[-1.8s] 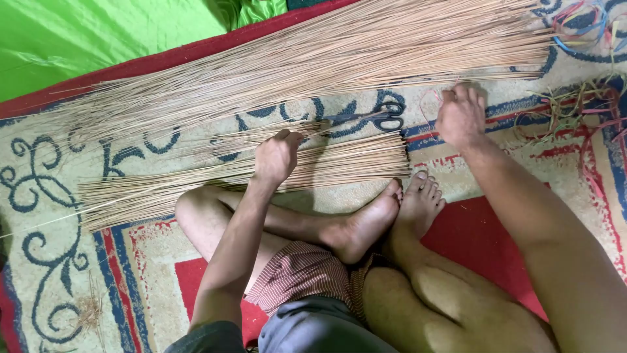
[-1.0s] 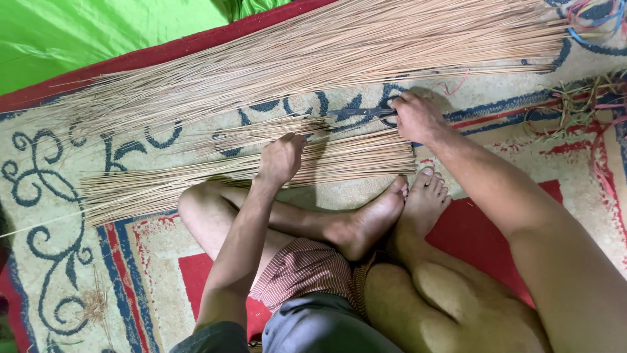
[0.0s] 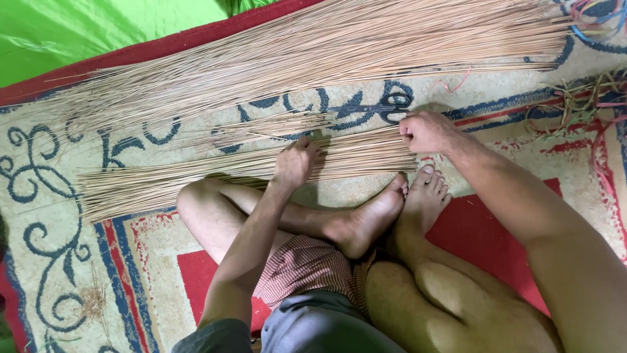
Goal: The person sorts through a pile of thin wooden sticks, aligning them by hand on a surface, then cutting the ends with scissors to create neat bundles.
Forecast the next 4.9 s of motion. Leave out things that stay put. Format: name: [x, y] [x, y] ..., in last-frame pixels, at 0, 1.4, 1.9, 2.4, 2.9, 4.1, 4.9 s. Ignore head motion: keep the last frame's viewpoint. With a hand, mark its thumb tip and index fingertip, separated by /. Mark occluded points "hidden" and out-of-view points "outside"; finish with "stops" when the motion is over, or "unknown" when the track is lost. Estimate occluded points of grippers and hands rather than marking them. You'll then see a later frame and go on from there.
small bunch of thin wooden sticks: [220, 169] [244, 167] [244, 164] [231, 169] [261, 158] [353, 136] [358, 135]
left hand: [316, 152]/[317, 151] [304, 129]/[309, 132] [300, 129]/[307, 137] [327, 147]/[332, 148] [315, 145]/[314, 147] stops
right hand: [408, 138]/[407, 137] [399, 68]/[403, 48] [407, 69]/[411, 54] [350, 143]/[344, 142] [376, 138]/[376, 140] [374, 135]/[372, 137] [381, 137]/[380, 138]

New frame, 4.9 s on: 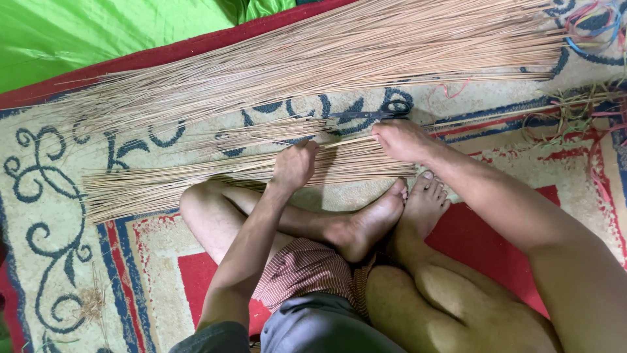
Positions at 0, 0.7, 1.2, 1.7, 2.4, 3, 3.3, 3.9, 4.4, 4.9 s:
small bunch of thin wooden sticks: [359, 139] [416, 137] [422, 137] [424, 134] [432, 145] [401, 176] [395, 185] stops
left hand: [314, 152]/[314, 153] [324, 154]/[325, 153] [330, 154]/[330, 154] [307, 150]/[306, 151] [334, 155]/[334, 152] [306, 140]/[314, 130] [298, 152]/[305, 146] [288, 158]/[295, 153] stops
right hand: [382, 141]/[381, 142] [371, 148]/[369, 150] [364, 150]/[359, 153] [376, 143]/[372, 146] [366, 142]/[365, 147] [346, 158]/[341, 165] [363, 163]/[360, 162] [386, 128]/[387, 108] [380, 135]/[386, 112] [366, 149]/[360, 127]

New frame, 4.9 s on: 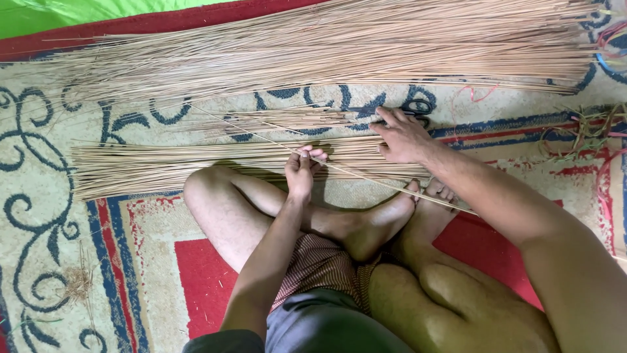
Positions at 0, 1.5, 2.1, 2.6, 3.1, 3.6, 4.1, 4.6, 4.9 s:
black-handled scissors: [390, 113] [391, 116] [395, 99] [388, 136] [383, 136] [377, 141] [378, 147] [385, 117] [398, 103]
small bunch of thin wooden sticks: [402, 190] [394, 173] [404, 185] [406, 190] [405, 188] [408, 191] [408, 197] [448, 219] [446, 211]
left hand: [301, 153]/[308, 147] [333, 137]/[340, 126] [353, 145]/[359, 138] [355, 148]/[361, 140] [350, 147]/[355, 140] [362, 151]/[367, 147] [358, 158]/[365, 152] [356, 159]/[361, 152] [351, 153]/[356, 147]
right hand: [379, 149]/[374, 126] [412, 128]/[416, 112] [405, 124]/[420, 112] [390, 160]/[421, 138] [394, 164]/[417, 140] [392, 161]/[408, 143] [403, 156]/[402, 144] [396, 131]/[410, 128] [414, 120]/[424, 101]

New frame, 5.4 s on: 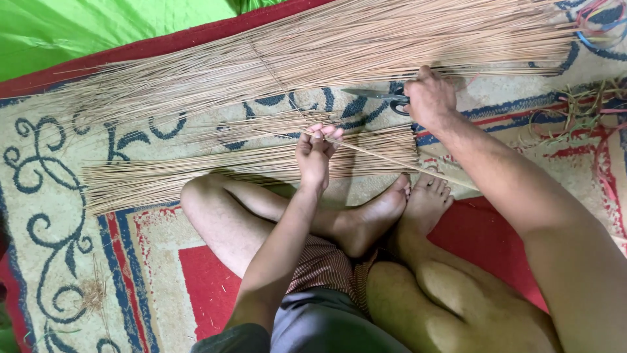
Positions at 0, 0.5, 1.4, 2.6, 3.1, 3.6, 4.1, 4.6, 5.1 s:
small bunch of thin wooden sticks: [436, 175] [453, 138] [426, 114] [386, 127] [323, 136] [328, 144] [289, 147] [257, 163] [237, 159]
left hand: [314, 132]/[318, 124] [275, 126]/[277, 117] [353, 143]/[355, 133] [340, 143]/[343, 141] [313, 141]/[313, 142] [324, 146]/[325, 147] [308, 144]/[307, 146] [338, 141]/[337, 144] [323, 144]/[321, 146]
right hand: [407, 108]/[409, 94] [374, 129]/[373, 141] [367, 132]/[365, 138] [366, 136]/[365, 141] [398, 125]/[410, 126] [379, 139]/[380, 140] [400, 131]/[407, 135] [359, 137]/[369, 144] [381, 136]/[390, 141]

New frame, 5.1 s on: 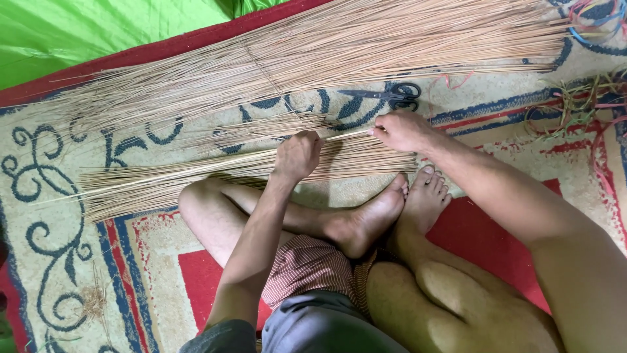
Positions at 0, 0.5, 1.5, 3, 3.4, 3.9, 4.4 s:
small bunch of thin wooden sticks: [233, 161] [200, 177] [210, 167] [234, 169] [240, 170] stops
right hand: [376, 135]/[385, 140] [382, 132]/[386, 137] [372, 139]/[373, 143] [397, 135]/[390, 132] [396, 133]/[392, 127] [397, 129]/[390, 122] [394, 130]/[388, 123]

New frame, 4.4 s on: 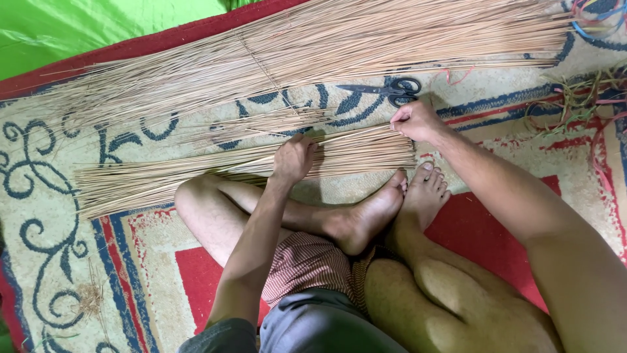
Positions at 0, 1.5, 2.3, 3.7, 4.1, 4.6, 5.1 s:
small bunch of thin wooden sticks: [242, 164] [245, 161] [236, 161] [244, 145] [251, 149] [253, 157] [252, 156]
left hand: [314, 149]/[312, 148] [319, 151]/[311, 134] [321, 152]/[313, 136] [310, 131]/[316, 124] [319, 131]/[326, 129] [326, 146]/[327, 145] [325, 147]/[319, 133]
right hand: [396, 126]/[390, 119] [412, 122]/[403, 122] [387, 118]/[387, 120] [398, 108]/[393, 103] [407, 105]/[412, 98] [408, 132]/[410, 123] [411, 132]/[410, 126]

